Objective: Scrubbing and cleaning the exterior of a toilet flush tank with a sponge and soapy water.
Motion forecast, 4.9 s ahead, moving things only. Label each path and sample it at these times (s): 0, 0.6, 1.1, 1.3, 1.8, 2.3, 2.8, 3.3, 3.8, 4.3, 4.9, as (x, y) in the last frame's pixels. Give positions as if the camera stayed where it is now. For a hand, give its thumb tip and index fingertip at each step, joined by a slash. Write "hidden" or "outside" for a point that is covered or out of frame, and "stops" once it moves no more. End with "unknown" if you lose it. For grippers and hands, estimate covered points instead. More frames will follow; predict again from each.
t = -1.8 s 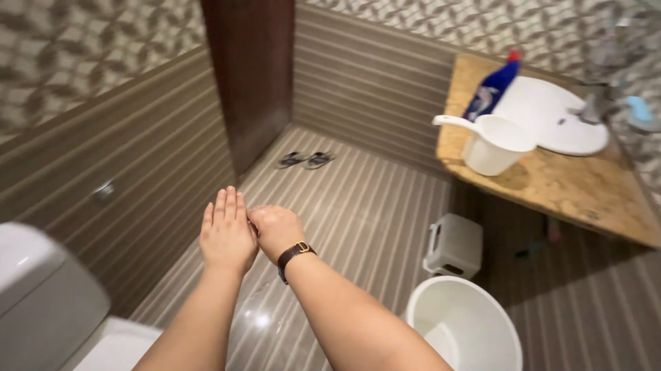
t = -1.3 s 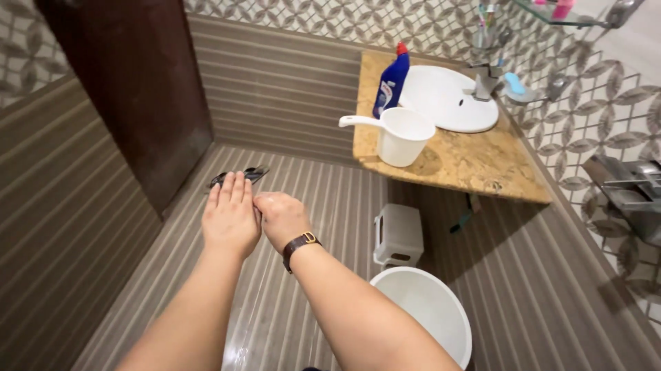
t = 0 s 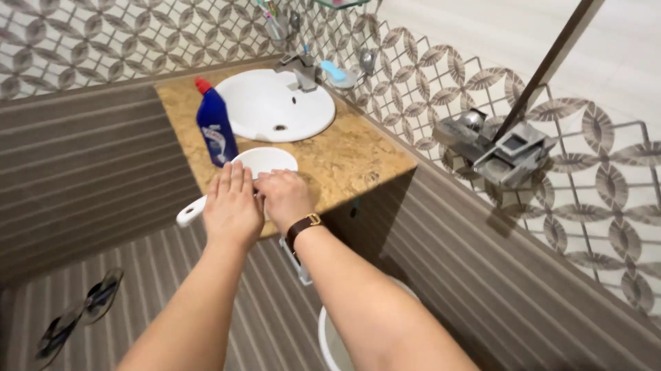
left hand: (260, 194)/(244, 168) (271, 179)/(264, 159) (261, 174)/(260, 162) (259, 172)/(257, 161) (256, 174)/(254, 161) (261, 173)/(257, 156) (259, 168)/(258, 156) (257, 167)/(256, 155) (258, 171)/(255, 156) (256, 168)/(255, 154) (248, 165)/(259, 151)
right hand: (262, 190)/(257, 184) (277, 169)/(270, 168) (263, 167)/(257, 167) (257, 167)/(253, 167) (285, 209)/(282, 208) (254, 193)/(254, 193) (254, 196)/(255, 197) (263, 171)/(267, 169) (256, 195)/(263, 185) (260, 183)/(266, 183) (246, 196)/(246, 196)

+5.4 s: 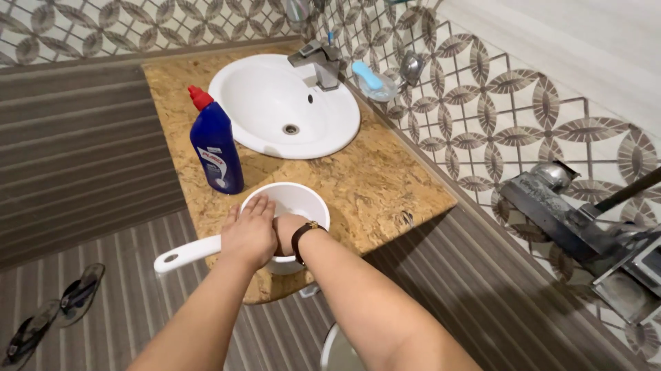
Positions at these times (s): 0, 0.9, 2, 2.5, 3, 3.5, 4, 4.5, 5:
green scouring sponge: hidden (270, 168) outside hidden hidden hidden hidden hidden hidden
left hand: (265, 223)/(270, 200) (266, 216)/(246, 183) outside unknown
right hand: (265, 250)/(268, 246) (275, 196)/(270, 194) outside unknown

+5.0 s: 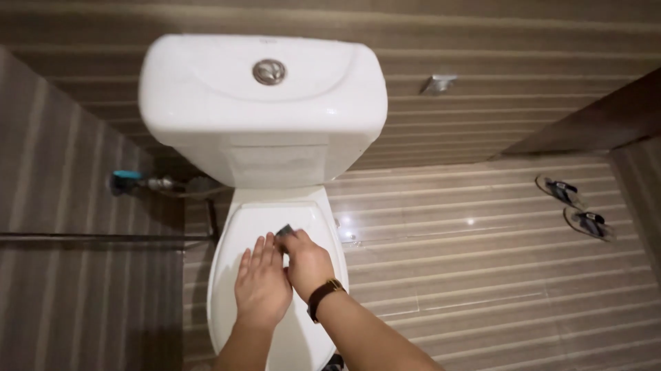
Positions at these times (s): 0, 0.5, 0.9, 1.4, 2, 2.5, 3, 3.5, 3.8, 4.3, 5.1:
green scouring sponge: (284, 234) (281, 220) (291, 217) (289, 212) (290, 206) (293, 205) (291, 203) (293, 202) (300, 203) (304, 206) (283, 210)
left hand: (282, 268)/(274, 240) (283, 244)/(275, 220) (286, 240)/(276, 220) (284, 238)/(276, 226) (287, 230)/(276, 210) (284, 227)/(274, 210) (285, 229)/(275, 209) (282, 230)/(276, 208) (279, 230)/(274, 209) (275, 230)/(267, 207) (275, 229)/(266, 209)
right hand: (288, 260)/(279, 245) (288, 236)/(282, 209) (292, 230)/(284, 220) (289, 229)/(280, 217) (288, 217)/(283, 208) (280, 218)/(284, 205) (282, 216)/(284, 208) (283, 215)/(283, 207) (285, 213)/(296, 207) (281, 212)/(304, 203) (274, 219)/(276, 215)

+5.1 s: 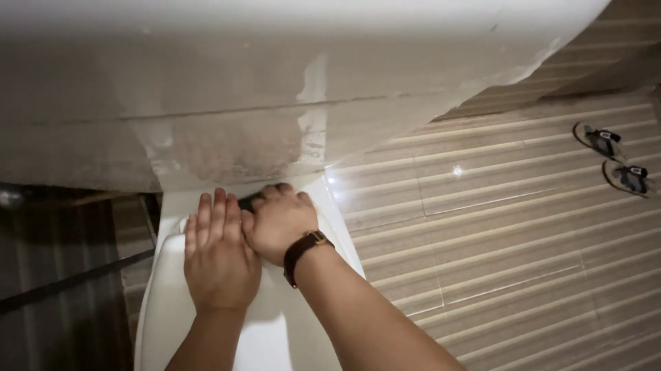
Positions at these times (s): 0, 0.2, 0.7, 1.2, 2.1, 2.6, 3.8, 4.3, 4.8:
green scouring sponge: (262, 197) (282, 197) (292, 199) (296, 193) (285, 192) (292, 194) (304, 199) (277, 193) (216, 204)
left hand: (246, 231)/(230, 195) (243, 230)/(227, 194) (242, 233)/(228, 197) (240, 238)/(224, 200) (235, 242)/(222, 200) (238, 242)/(225, 201) (262, 237)/(257, 202) (253, 236)/(248, 197) (214, 249)/(186, 210)
right hand: (245, 214)/(249, 206) (261, 203)/(285, 200) (261, 207)/(285, 202) (246, 211)/(294, 188) (261, 216)/(271, 198) (258, 216)/(267, 195) (269, 217)/(291, 187) (260, 218)/(263, 205) (200, 227)/(198, 219)

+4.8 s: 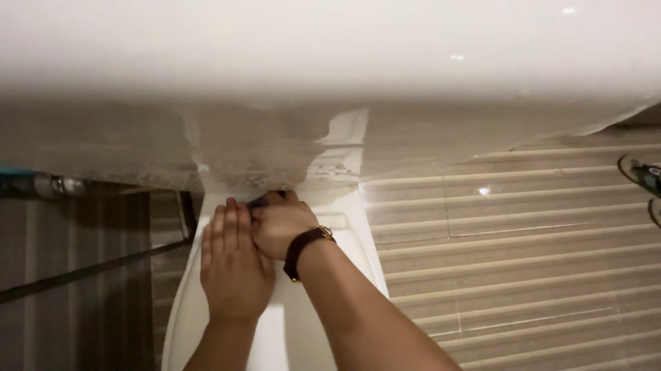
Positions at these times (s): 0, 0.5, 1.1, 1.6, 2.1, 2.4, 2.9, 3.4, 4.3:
green scouring sponge: (265, 201) (276, 198) (243, 190) (232, 191) (255, 190) (209, 183) (209, 187) (222, 188) (222, 191)
left hand: (260, 244)/(239, 204) (254, 241)/(239, 200) (236, 224)/(206, 190) (226, 220)/(192, 196) (221, 215)/(172, 197) (228, 218)/(162, 198) (225, 224)/(170, 195) (223, 222)/(179, 194) (223, 217)/(174, 197)
right hand: (251, 222)/(247, 214) (259, 223)/(270, 217) (241, 229)/(242, 223) (221, 219)/(222, 200) (217, 212)/(233, 199) (175, 207)/(192, 222) (195, 207)/(199, 203) (201, 204)/(203, 202) (204, 222)/(213, 222)

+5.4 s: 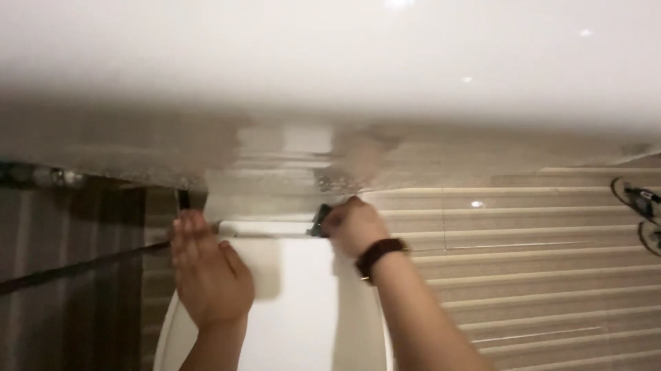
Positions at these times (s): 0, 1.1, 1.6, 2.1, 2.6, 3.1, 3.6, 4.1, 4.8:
green scouring sponge: (322, 220) (315, 218) (319, 207) (331, 215) (341, 215) (390, 233) (388, 210) (407, 217) (394, 215)
left hand: (223, 243)/(194, 213) (266, 252)/(262, 210) (261, 234)/(261, 196) (265, 240)/(259, 195) (304, 256)/(306, 212) (383, 254)/(384, 205) (383, 269)/(394, 222) (391, 265)/(399, 219) (391, 270)/(401, 225)
right hand: (327, 229)/(329, 225) (297, 231)/(298, 233) (309, 219)/(310, 223) (321, 225)/(323, 236) (335, 228)/(336, 230) (403, 245)/(398, 247) (391, 224)/(391, 207) (409, 236)/(399, 212) (391, 233)/(392, 205)

